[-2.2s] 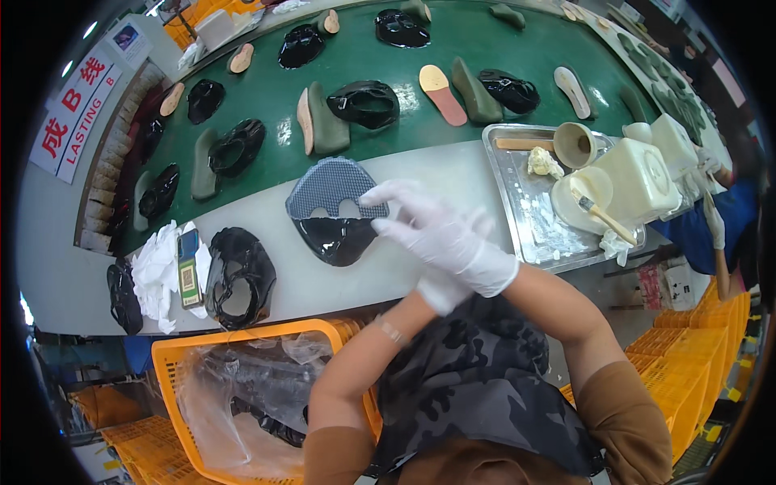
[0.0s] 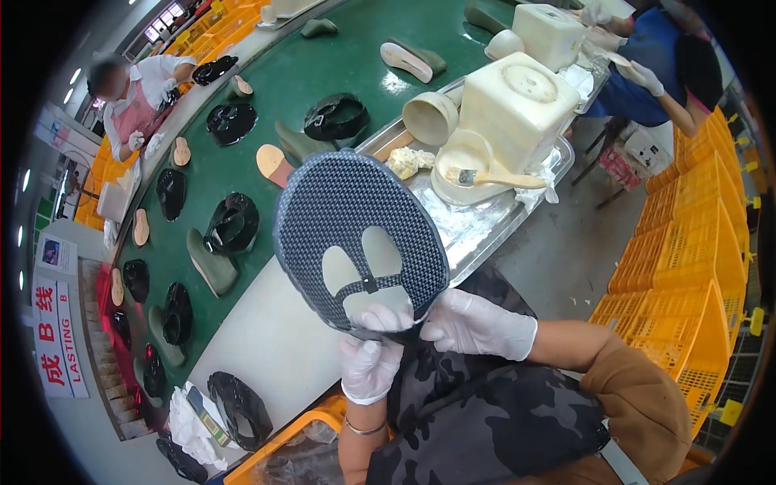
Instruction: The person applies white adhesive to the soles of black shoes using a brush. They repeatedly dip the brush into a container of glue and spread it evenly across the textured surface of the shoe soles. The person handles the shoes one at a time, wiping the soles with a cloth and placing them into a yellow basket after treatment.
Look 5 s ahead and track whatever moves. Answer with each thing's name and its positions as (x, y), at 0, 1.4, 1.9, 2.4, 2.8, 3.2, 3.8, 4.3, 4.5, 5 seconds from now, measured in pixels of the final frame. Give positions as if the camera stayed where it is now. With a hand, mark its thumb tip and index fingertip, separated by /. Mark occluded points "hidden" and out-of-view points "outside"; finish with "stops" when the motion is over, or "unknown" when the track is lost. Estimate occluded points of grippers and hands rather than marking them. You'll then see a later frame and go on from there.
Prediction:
glossy black shoe upper with mesh lining: (360, 242) (424, 40) (428, 51) stops
glossy black shoe upper with mesh lining: (240, 409) (240, 409) (240, 409) (240, 409) (240, 409) (240, 409) (240, 409) (238, 398) (242, 396) (242, 384)
wooden-handled glue brush: (495, 178) (495, 178) (495, 178) (495, 178) (495, 178) (495, 178) (495, 178) (495, 178) (489, 173) (483, 189)
left hand: (375, 348)/(378, 335) (318, 243)/(301, 228) (319, 247)/(303, 231) (323, 237)/(307, 223) (320, 232)/(304, 219) (342, 301)/(325, 285) (349, 363)/(328, 345) (241, 413)/(226, 400) (237, 413)/(230, 399) (215, 417)/(207, 391)
right hand: (440, 289)/(406, 300) (430, 38)/(438, 32) (439, 53)/(447, 50) (387, 118)/(386, 116) unknown

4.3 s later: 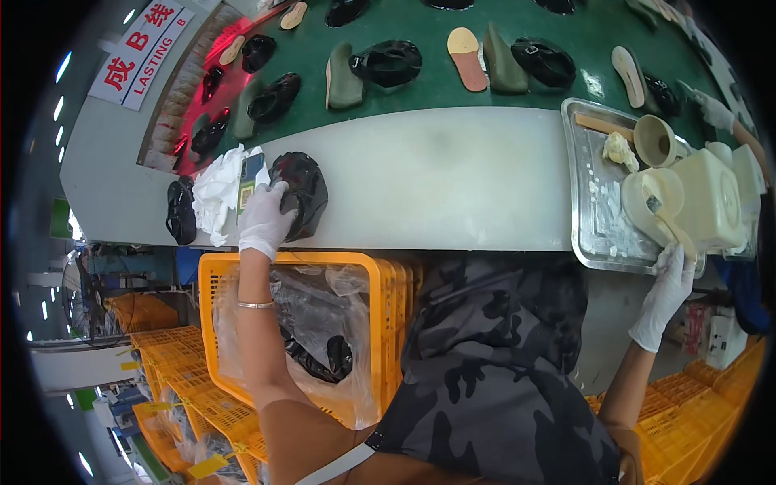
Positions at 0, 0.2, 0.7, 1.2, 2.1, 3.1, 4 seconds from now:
glossy black shoe upper with mesh lining: (299, 194) (306, 196) (326, 184) (465, 185) (556, 264) (537, 216) (500, 195)
wooden-handled glue brush: (669, 223) (669, 224) (672, 230) (672, 197) (682, 202) (700, 216) (700, 237)
left hand: (289, 209)/(286, 187) (286, 206)/(292, 189) (270, 193)/(287, 162) (469, 187)/(489, 158) (579, 241)/(596, 241) (551, 229)/(559, 190) (515, 219)/(507, 181)
right hand: (679, 245)/(679, 235) (680, 237)/(680, 225) (681, 246)/(681, 230) (657, 200)/(664, 190) (688, 193)/(690, 182) (697, 209)/(697, 198) (702, 239)/(700, 227)

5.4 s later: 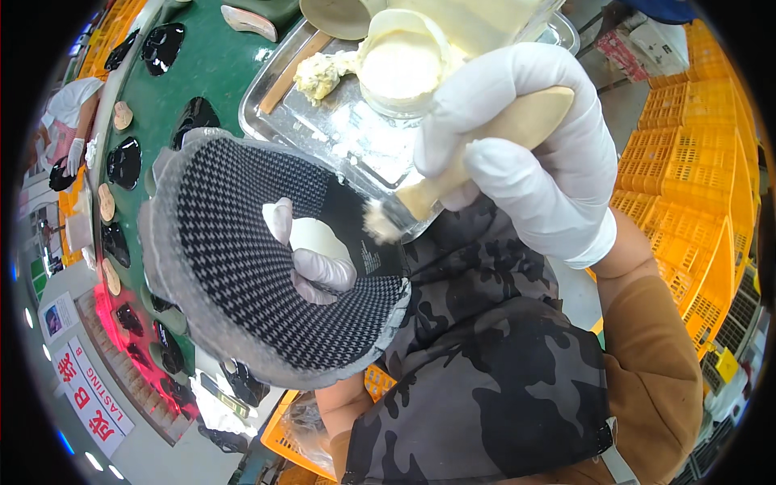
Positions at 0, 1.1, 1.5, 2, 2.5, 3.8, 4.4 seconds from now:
glossy black shoe upper with mesh lining: (276, 257) (265, 292) (338, 256) (258, 238) (227, 219) (232, 226) (232, 226)
glossy black shoe upper with mesh lining: (242, 383) (242, 383) (242, 383) (242, 383) (242, 383) (208, 391) (370, 264)
wooden-handled glue brush: (467, 164) (431, 227) (439, 105) outside outside (391, 51) (430, 42)
left hand: (287, 250)/(255, 225) (283, 272)/(256, 266) (280, 273)/(289, 241) (274, 273)/(244, 255) (226, 236)/(220, 217) (218, 402)/(200, 390) (350, 281)/(353, 226)
right hand: (460, 159)/(457, 97) (428, 236)/(423, 190) (484, 73)/(474, 41) unknown

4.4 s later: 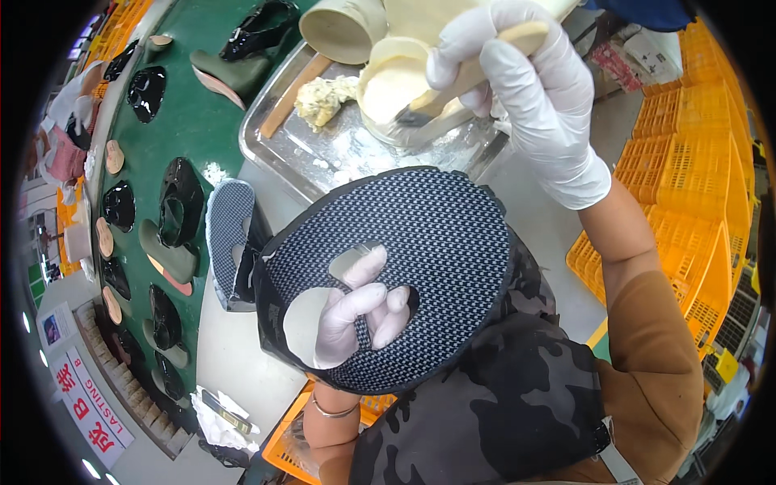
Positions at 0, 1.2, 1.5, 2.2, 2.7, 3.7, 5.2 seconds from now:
glossy black shoe upper with mesh lining: (386, 279) (390, 278) (375, 279) (356, 280) (332, 274) (312, 300) (386, 254)
wooden-handled glue brush: (467, 76) (492, 134) (525, 142) (544, 146) (542, 173) (525, 190) (515, 78)
left hand: (370, 297)/(374, 245) (385, 301)/(384, 253) (366, 303)/(352, 257) (367, 305)/(323, 281) (356, 303)/(319, 264) (348, 276)/(318, 280) (342, 290)/(338, 253)
right hand: (479, 57)/(450, 55) (470, 158)/(456, 115) (551, 128)/(517, 112) (583, 95)/(549, 89) (560, 126)/(542, 104) (509, 208)/(510, 141) (554, 84)/(559, 56)

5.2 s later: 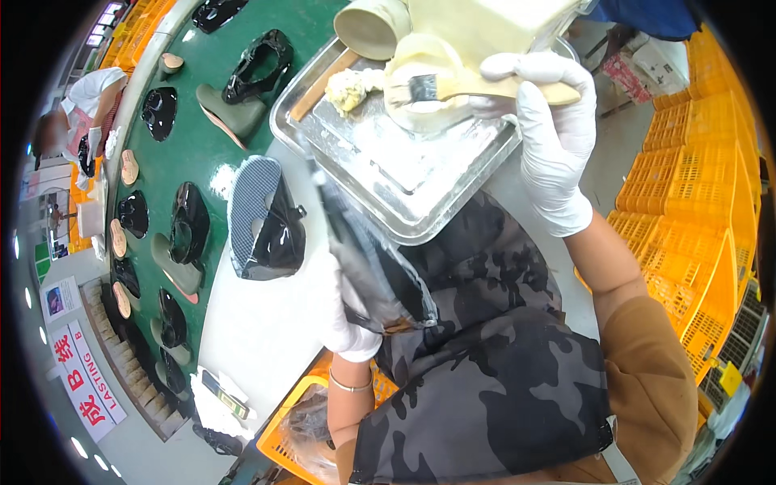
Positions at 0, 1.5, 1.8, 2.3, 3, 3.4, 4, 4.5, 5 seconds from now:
glossy black shoe upper with mesh lining: (370, 255) (401, 284) (403, 288) (413, 295) (400, 297) (392, 276) (352, 321) (305, 299) (324, 243)
crumpled white wiping cloth: hidden (489, 225) (438, 230) (410, 227) (432, 193) (439, 228) (538, 126) (568, 76) (568, 76)
left hand: (325, 285)/(324, 251) (383, 323)/(405, 297) (385, 326)/(407, 296) (390, 327)/(420, 298) (381, 342)/(402, 313) (373, 317)/(388, 288) (331, 340)/(310, 319) (306, 337)/(278, 304) (335, 272)/(299, 243)
right hand: (521, 92)/(527, 64) (497, 202)/(489, 178) (447, 225)/(433, 215) (419, 221)/(412, 206) (445, 180)/(441, 163) (448, 220)/(437, 213) (556, 119)/(562, 103) (583, 81)/(588, 59) (430, 287)/(397, 298)

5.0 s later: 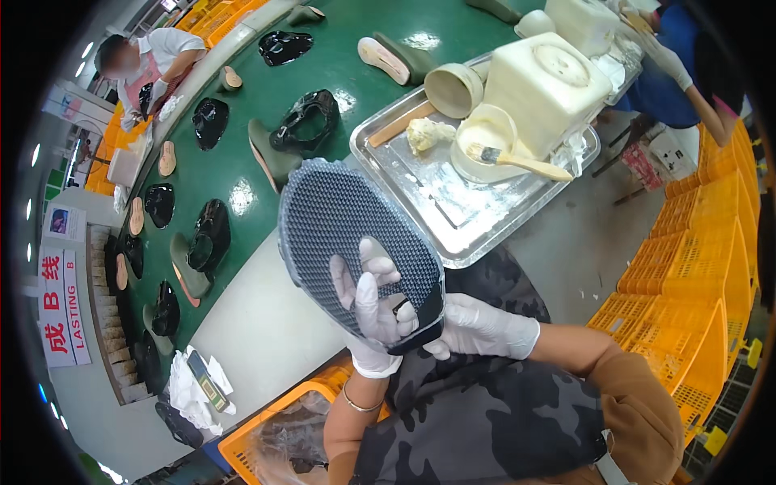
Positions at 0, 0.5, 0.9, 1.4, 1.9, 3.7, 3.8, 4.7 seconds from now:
glossy black shoe upper with mesh lining: (333, 218) (333, 218) (333, 218) (333, 218) (333, 218) outside outside (372, 52)
glossy black shoe upper with mesh lining: (361, 255) (376, 59) (392, 18) (409, 44) (401, 53) stops
left hand: (366, 278)/(339, 250) (252, 240)/(234, 221) (269, 234)/(267, 232) (270, 240)/(267, 238) (271, 235)/(269, 234) (266, 252)/(264, 252) (266, 252)/(264, 252) (311, 293)/(287, 279)
right hand: (445, 304)/(412, 315) (469, 84)/(439, 99) (412, 27)/(425, 20) (423, 45)/(432, 39) (403, 246)/(407, 242) outside outside (269, 232)/(257, 222)

